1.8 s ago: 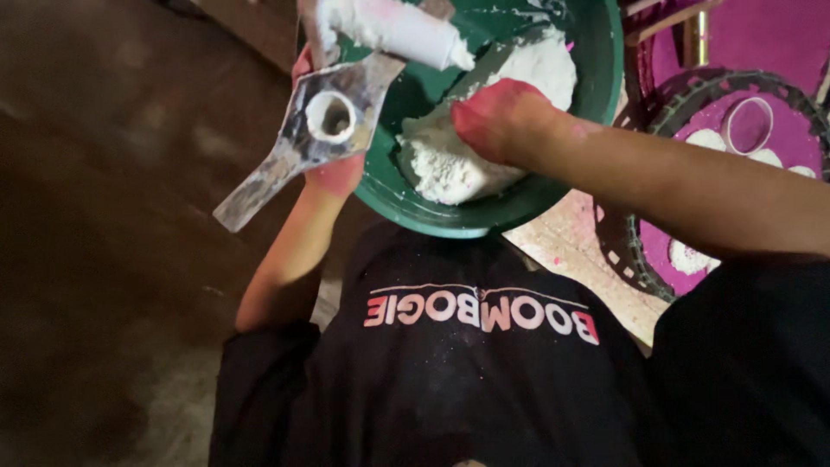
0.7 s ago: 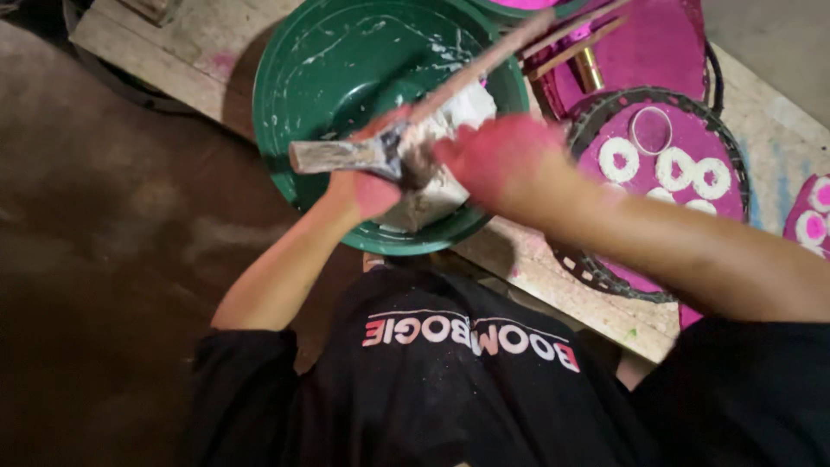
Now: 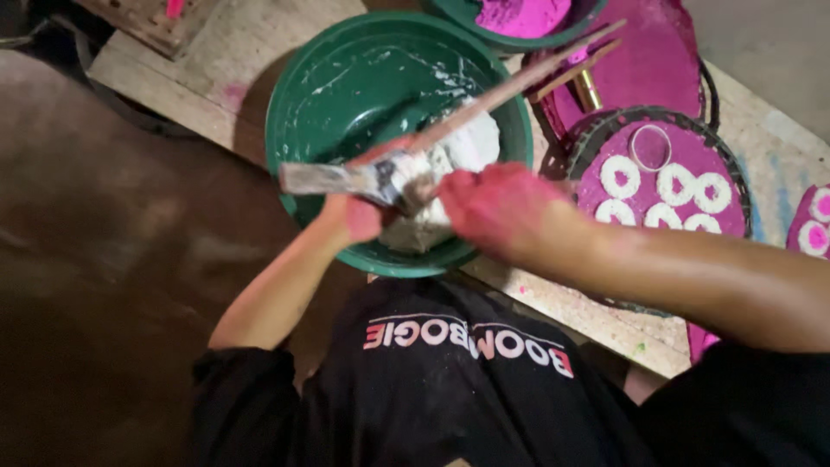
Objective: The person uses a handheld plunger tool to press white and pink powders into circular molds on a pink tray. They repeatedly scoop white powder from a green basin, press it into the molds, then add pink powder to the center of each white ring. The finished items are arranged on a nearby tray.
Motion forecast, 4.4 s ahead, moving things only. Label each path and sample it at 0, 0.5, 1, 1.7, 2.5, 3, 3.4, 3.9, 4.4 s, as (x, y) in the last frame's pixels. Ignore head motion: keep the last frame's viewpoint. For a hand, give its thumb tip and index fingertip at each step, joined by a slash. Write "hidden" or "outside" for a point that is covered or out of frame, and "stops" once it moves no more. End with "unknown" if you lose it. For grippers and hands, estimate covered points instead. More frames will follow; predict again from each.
dark wooden press barrel with brass nozzle: (386, 179) (391, 167) (337, 90) (289, 54) (636, 341) (706, 280) (760, 311) (754, 292) (712, 325)
wooden-handled plunger with white shaft: (454, 125) (455, 105) (367, 1) outside (775, 413) (738, 340) (782, 368) (789, 344) (778, 328)
short wooden spatula with white paste: (428, 189) (430, 173) (406, 160) (402, 211) (506, 224) stops
round black woven tray with pink liner: (659, 208) (659, 208) (659, 208) (659, 208) (659, 208) (729, 246) (641, 226) (673, 243) (807, 277)
left hand: (415, 187)/(411, 132) (416, 172)/(411, 107) (373, 83)/(338, 26) (337, 85)/(325, 51) (633, 360)/(671, 338) (651, 217)/(681, 205) (575, 162)/(581, 150) (576, 257)/(573, 237) (723, 212)/(789, 207)
right hand: (485, 205)/(465, 184) (471, 195)/(462, 173) (448, 193)/(433, 155) (447, 224)/(427, 177) (710, 395)/(799, 391) (727, 411)/(706, 348) (729, 410)/(716, 365) (743, 390)/(715, 344) (786, 372)/(685, 367)

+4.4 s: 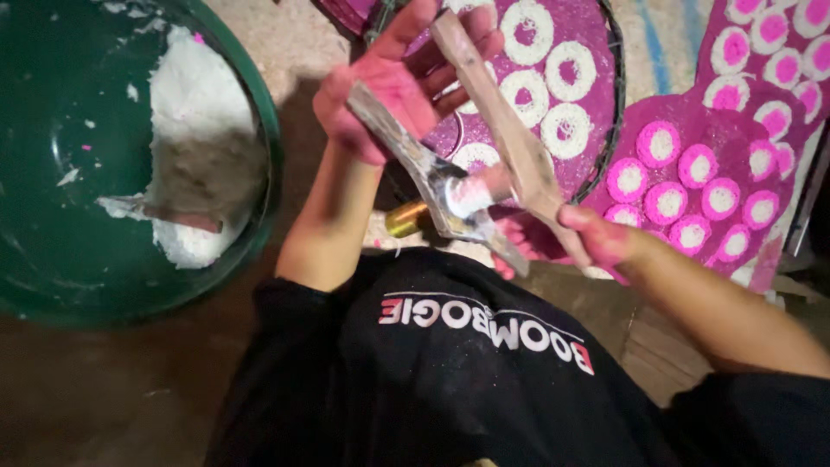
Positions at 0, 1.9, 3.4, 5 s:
dark wooden press barrel with brass nozzle: (454, 201) (448, 157) hidden hidden
wooden-handled plunger with white shaft: (523, 171) (482, 128) outside hidden
pink-stained wooden press barrel with brass nozzle: outside outside outside (464, 132)
pink-stained wooden-handled plunger: outside outside outside (507, 102)
round black woven tray with pink liner: (499, 91) (499, 91) (480, 43) (490, 120)
left hand: (335, 67)/(434, 8) (353, 19)/(388, 27) (434, 145)/(405, 49) unknown
right hand: (567, 206)/(499, 231) (531, 157)/(516, 194) outside (538, 152)/(513, 184)

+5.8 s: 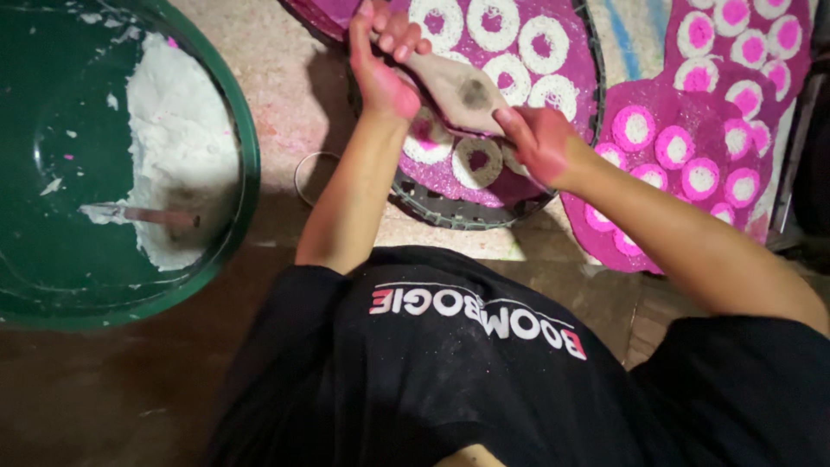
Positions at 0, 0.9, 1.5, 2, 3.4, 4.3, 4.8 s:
pink-stained wooden press barrel with brass nozzle: (454, 122) (478, 91) (455, 41) (457, 12) outside outside outside
pink-stained wooden-handled plunger: (464, 93) (489, 60) (477, 12) outside (303, 448) outside outside
left hand: (360, 3)/(373, 27) outside outside outside outside/(234, 447) outside outside
right hand: (499, 113)/(500, 140) (525, 71)/(526, 99) (516, 25)/(513, 48) outside/(521, 31) outside/(317, 409) outside outside

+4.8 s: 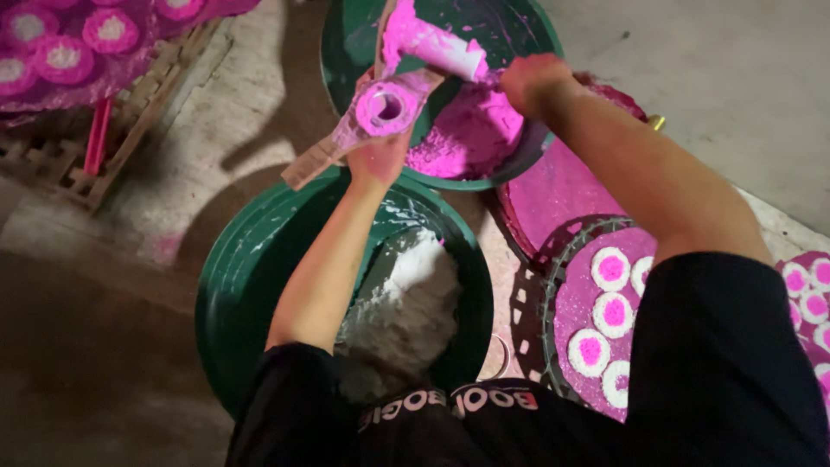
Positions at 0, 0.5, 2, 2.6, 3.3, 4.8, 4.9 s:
pink-stained wooden press barrel with brass nozzle: (384, 109) (381, 97) (412, 275) (405, 264) (339, 212) (366, 266) (391, 264)
pink-stained wooden-handled plunger: (415, 36) (402, 21) (469, 223) (464, 202) (376, 137) (430, 200) (467, 195)
long wooden spatula with pink paste: (499, 78) (482, 128) (554, 315) (565, 300) (529, 228) (533, 271) (557, 262)
left hand: (416, 106)/(391, 76) (411, 110)/(390, 84) (426, 260)/(433, 228) (439, 273)/(432, 218) (387, 211)/(366, 178) (406, 262)/(397, 210) (425, 266)/(419, 215)
right hand: (519, 87)/(521, 90) (491, 157)/(469, 137) (497, 318)/(473, 293) (498, 311)/(463, 274) (582, 264)/(565, 232) (587, 300)/(568, 275) (531, 289)/(500, 263)

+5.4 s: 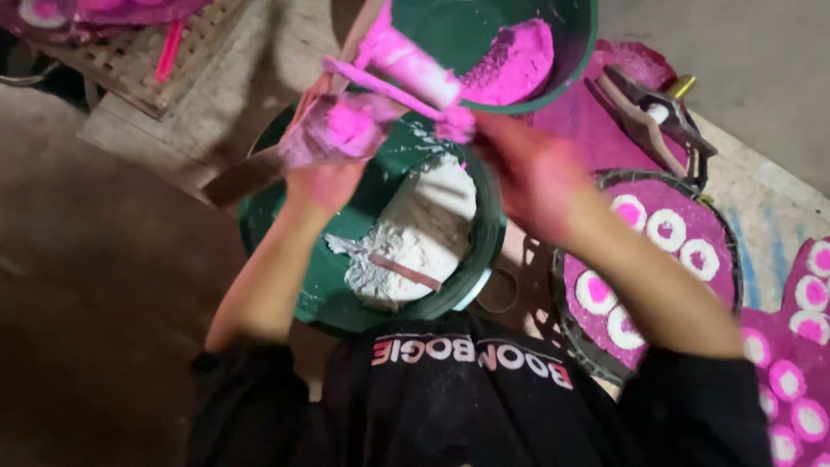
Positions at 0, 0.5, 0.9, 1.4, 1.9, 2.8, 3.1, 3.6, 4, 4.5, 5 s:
pink-stained wooden press barrel with brass nozzle: (340, 130) (375, 103) (309, 121) (330, 92) (401, 87) (326, 129) (350, 155) (326, 151) (492, 223) (577, 325) (727, 315)
pink-stained wooden-handled plunger: (386, 49) (404, 22) (395, 63) (375, 5) outside (418, 72) (429, 118) (412, 95) (667, 196) (674, 364) (811, 370)
long wooden spatula with pink paste: (460, 126) (442, 151) (534, 29) (477, 54) (456, 62) (551, 90) (556, 96) (526, 64) (581, 60) hidden hidden
left hand: (371, 116)/(347, 70) (387, 98)/(352, 43) (335, 167)/(342, 149) (380, 126)/(388, 91) (438, 125)/(435, 120) (351, 179)/(365, 142) (364, 196)/(380, 157) (352, 199)/(362, 177) (494, 269)/(511, 216) (589, 351)/(611, 334) (609, 298)/(613, 235)
right hand: (475, 151)/(461, 112) (450, 168)/(442, 139) (557, 66)/(542, 30) (494, 88)/(490, 73) (465, 102)/(462, 72) (558, 114)/(549, 114) (572, 111)/(560, 94) (532, 36)/outside (700, 205)/(662, 121) (650, 375)/(705, 334) (747, 450)/(710, 380)

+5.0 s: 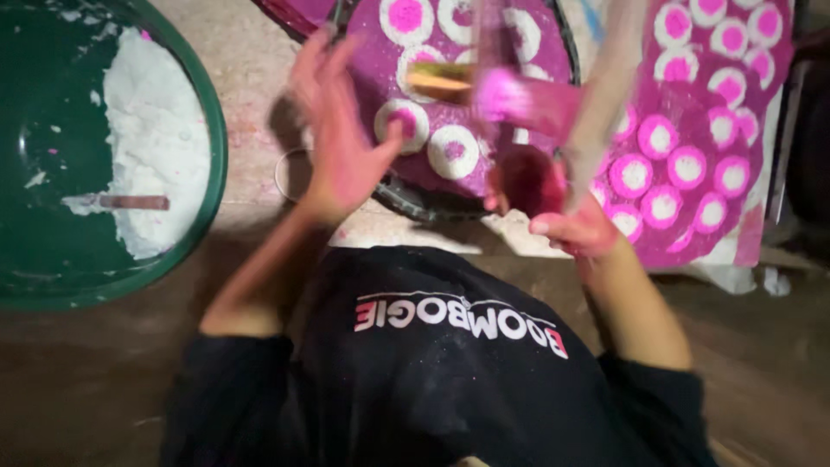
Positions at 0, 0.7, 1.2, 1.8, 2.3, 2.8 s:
pink-stained wooden press barrel with brass nozzle: (490, 93) (564, 73) (471, 177) (462, 140) (455, 128) (502, 150)
pink-stained wooden-handled plunger: (581, 114) (627, 94) (541, 144) (506, 100) (495, 101) (548, 119)
left hand: (394, 135)/(342, 56) (337, 81)/(333, 42) (375, 70)/outside (362, 35)/(405, 24) (358, 26)/(395, 26) (424, 33)/(444, 36)
right hand: (541, 234)/(505, 175) (588, 178)/(562, 133) (579, 193)/(533, 203) (559, 137)/(523, 174) (536, 148)/(517, 171) (596, 155)/(554, 191)

